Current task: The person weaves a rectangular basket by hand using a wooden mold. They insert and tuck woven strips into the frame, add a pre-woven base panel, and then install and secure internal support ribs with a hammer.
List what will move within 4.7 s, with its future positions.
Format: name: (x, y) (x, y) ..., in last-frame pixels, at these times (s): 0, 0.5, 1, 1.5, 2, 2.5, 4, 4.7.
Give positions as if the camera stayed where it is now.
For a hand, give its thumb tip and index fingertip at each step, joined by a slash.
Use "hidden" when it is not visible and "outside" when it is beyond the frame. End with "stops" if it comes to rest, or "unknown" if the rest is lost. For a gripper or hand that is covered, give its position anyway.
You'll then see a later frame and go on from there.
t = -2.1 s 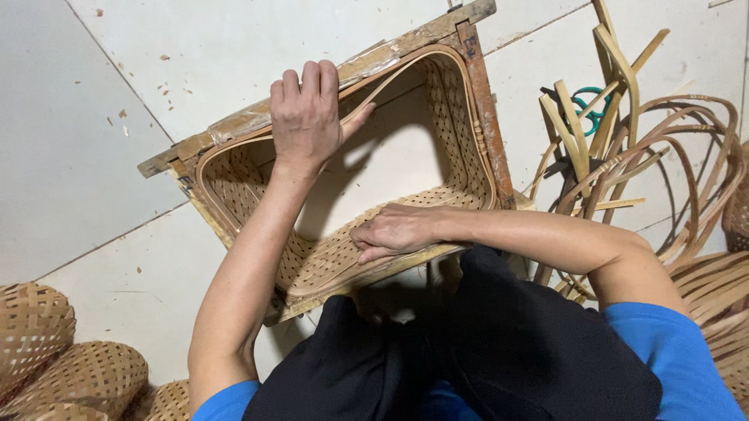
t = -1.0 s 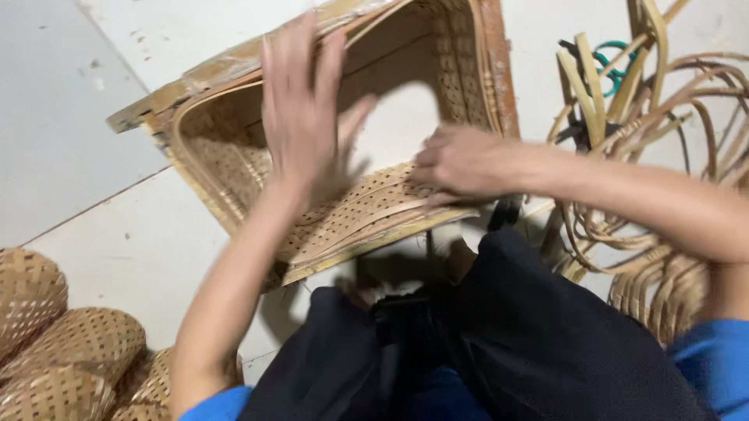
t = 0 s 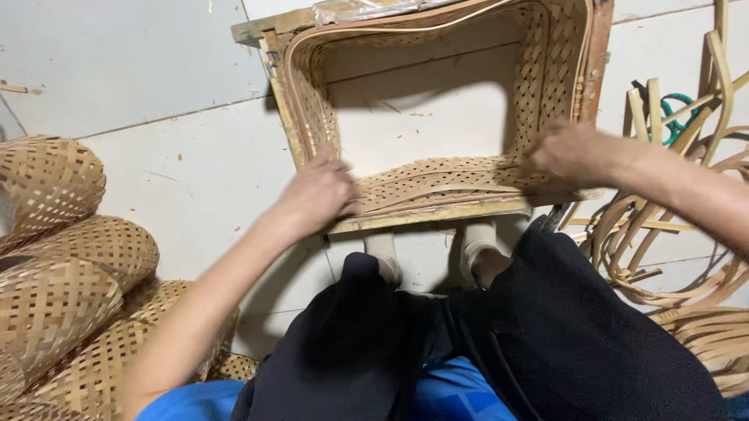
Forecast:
wooden mold with woven basket: (433, 105) (411, 115) (406, 101) (429, 106) (424, 109) (398, 56) (434, 164) (510, 32)
bamboo rim hoop: (433, 103) (413, 109) (405, 95) (430, 103) (422, 105) (395, 52) (429, 161) (507, 24)
knife with wooden handle: hidden hidden hidden hidden hidden (557, 277) hidden (560, 259)
left hand: (366, 207)/(350, 205) (396, 236)/(406, 187) (398, 222)/(417, 180) (434, 223)/(435, 187) (437, 229)/(435, 202) (386, 180)/(395, 142) (490, 241)/(510, 211) (551, 134)/(560, 79)
right hand: (520, 196)/(512, 180) (572, 197)/(592, 156) (590, 157)/(583, 144) (279, 121)/(309, 119) (284, 129)/(298, 124) (690, 163)/(682, 161) (695, 126)/(730, 109) (548, 211)/(565, 202)

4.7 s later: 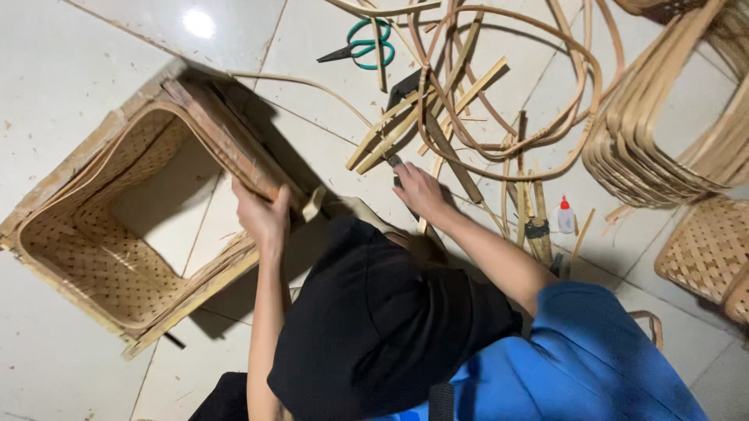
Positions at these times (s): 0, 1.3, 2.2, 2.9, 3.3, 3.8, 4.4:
wooden mold with woven basket: (152, 210) (171, 244) (176, 242) (157, 249) (155, 248) (155, 245) (133, 253)
bamboo rim hoop: (143, 213) (170, 242) (176, 238) (155, 246) (154, 246) (154, 242) (126, 253)
knife with wooden handle: (424, 220) (303, 223) (276, 200) (317, 255) (321, 248) (314, 228) (432, 237)
left hand: (285, 186)/(237, 169) (229, 138)/(215, 120) (234, 134)/(219, 118) (256, 172)/(215, 135) (250, 171)/(217, 135) (250, 169)/(220, 135) (279, 187)/(195, 168)
right hand: (397, 191)/(399, 173) (279, 163)/(288, 160) (252, 154)/(271, 160) (276, 192)/(286, 189) (284, 182)/(288, 182) (271, 188)/(285, 197) (402, 216)/(407, 215)

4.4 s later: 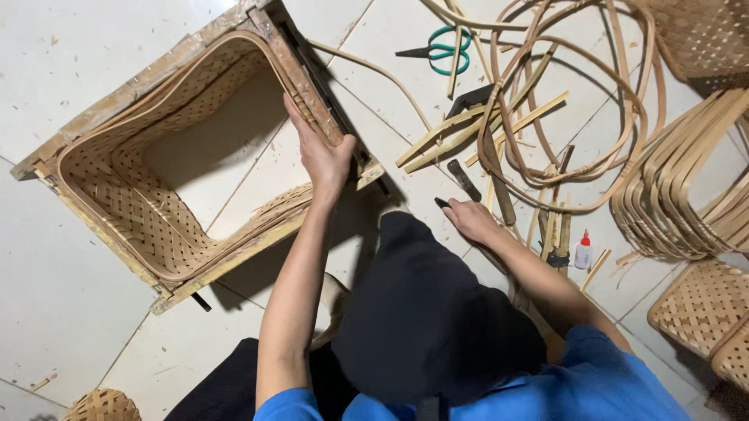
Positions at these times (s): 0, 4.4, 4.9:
wooden mold with woven basket: (197, 161) (254, 224) (256, 208)
bamboo rim hoop: (191, 159) (254, 227) (253, 207)
long bamboo rib: hidden (440, 21) (383, 71)
left hand: (347, 141)/(279, 97) (364, 258)/(357, 244) (357, 253)/(354, 241)
right hand: (444, 206)/(447, 208) (440, 5)/(437, 7) unknown

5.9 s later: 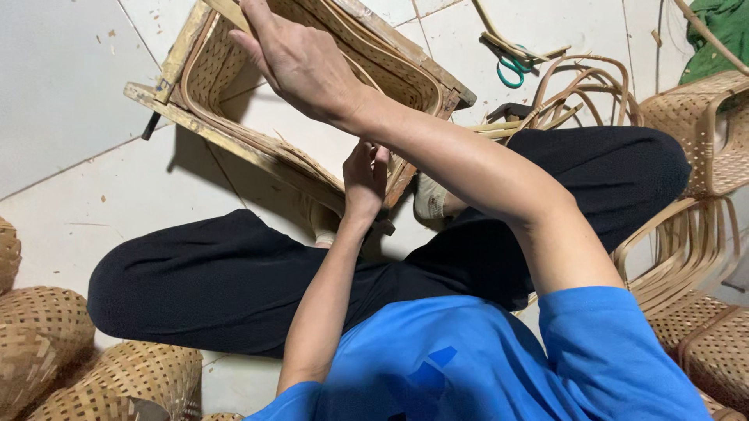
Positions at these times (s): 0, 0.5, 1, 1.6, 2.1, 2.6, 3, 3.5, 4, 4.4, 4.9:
wooden mold with woven basket: (304, 105) (308, 101) (309, 105) (322, 102) (318, 132) (321, 119) (277, 83) (288, 60) (307, 66) (296, 72) (296, 81)
bamboo rim hoop: (304, 99) (307, 98) (309, 102) (321, 107) (321, 107) (321, 107) (282, 77) (288, 57) (306, 60) (295, 67) (294, 77)
hammer: (511, 117) (511, 117) (511, 117) (511, 117) (511, 117) (511, 117) (511, 117) (511, 117) (530, 181) (543, 180) (470, 163)
long bamboo rib: (281, 64) (281, 67) (273, 67) (301, 79) (331, 95) (326, 58) stops
left hand: (386, 143)/(384, 153) (386, 144)/(383, 141) (381, 143)/(373, 122) (375, 141)/(361, 122) (363, 117)/(333, 101) (263, 187)/(252, 145) (277, 183)/(285, 142) (325, 181)/(306, 139) (347, 174)/(343, 125) (356, 182)/(341, 140) (355, 185)/(348, 145)
right hand: (239, 39)/outside (230, 43)/outside (261, 45)/(239, 6) (279, 57)/(269, 52) unknown

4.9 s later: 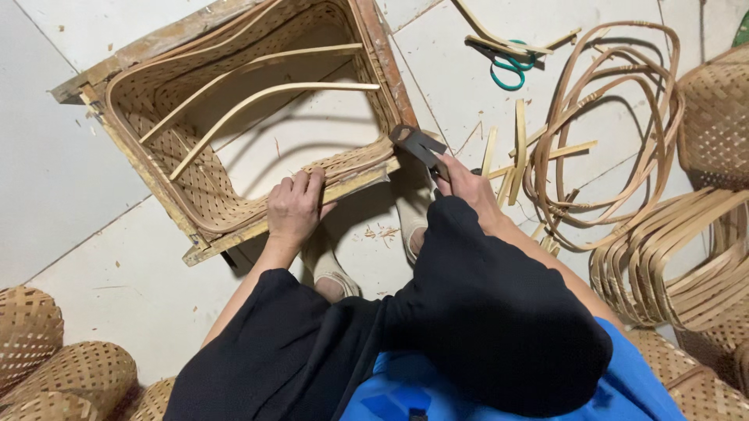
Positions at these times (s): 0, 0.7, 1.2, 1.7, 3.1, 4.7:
wooden mold with woven basket: (252, 117) (258, 123) (254, 116) (256, 116) (254, 118) (270, 134)
bamboo rim hoop: (249, 113) (255, 120) (251, 113) (254, 112) (253, 112) (267, 131)
hammer: (445, 173) (421, 60) (434, 22) (445, 79) stops
short pale bamboo rib: (486, 33) (486, 33) (486, 33) (485, 31) (350, 94) (336, 80)
left hand: (334, 209)/(317, 172) (338, 212)/(319, 178) (335, 212)/(319, 175) (346, 204)/(322, 173) (289, 77)/(265, 52) (332, 223)/(311, 198)
right hand: (444, 182)/(440, 160) (417, 72)/(413, 47) (423, 33)/(425, 11) (444, 31)/(454, 13) (313, 29)/(315, 36) unknown

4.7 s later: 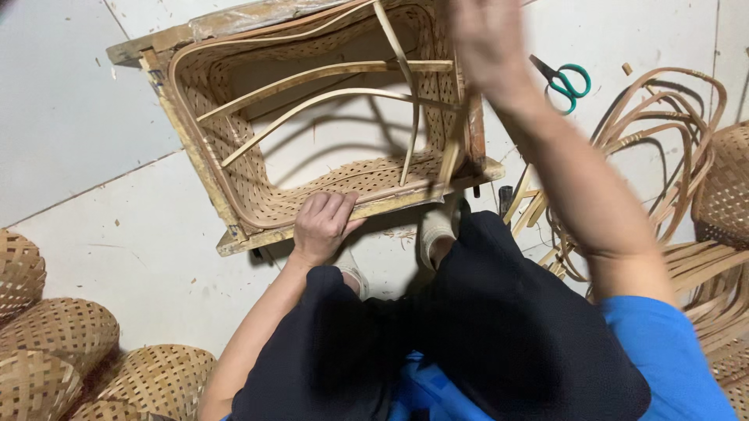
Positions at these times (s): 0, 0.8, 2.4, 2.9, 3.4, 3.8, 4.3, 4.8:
wooden mold with woven basket: (322, 117) (321, 121) (322, 97) (334, 99) (345, 108) (331, 107) (329, 104) (327, 111)
bamboo rim hoop: (320, 113) (319, 115) (317, 93) (328, 99) (340, 110) (328, 103) (327, 102) (324, 108)
short flat bamboo rib: hidden hidden hidden hidden (707, 13) (585, 47) (339, 118) (332, 124)
left hand: (368, 222)/(352, 193) (318, 46)/(310, 22) (280, 23)/(273, 4) (270, 43)/(271, 35) (283, 48)/(282, 37) (285, 38)/(282, 26) (283, 32)/(273, 23) (282, 34)/(269, 23)

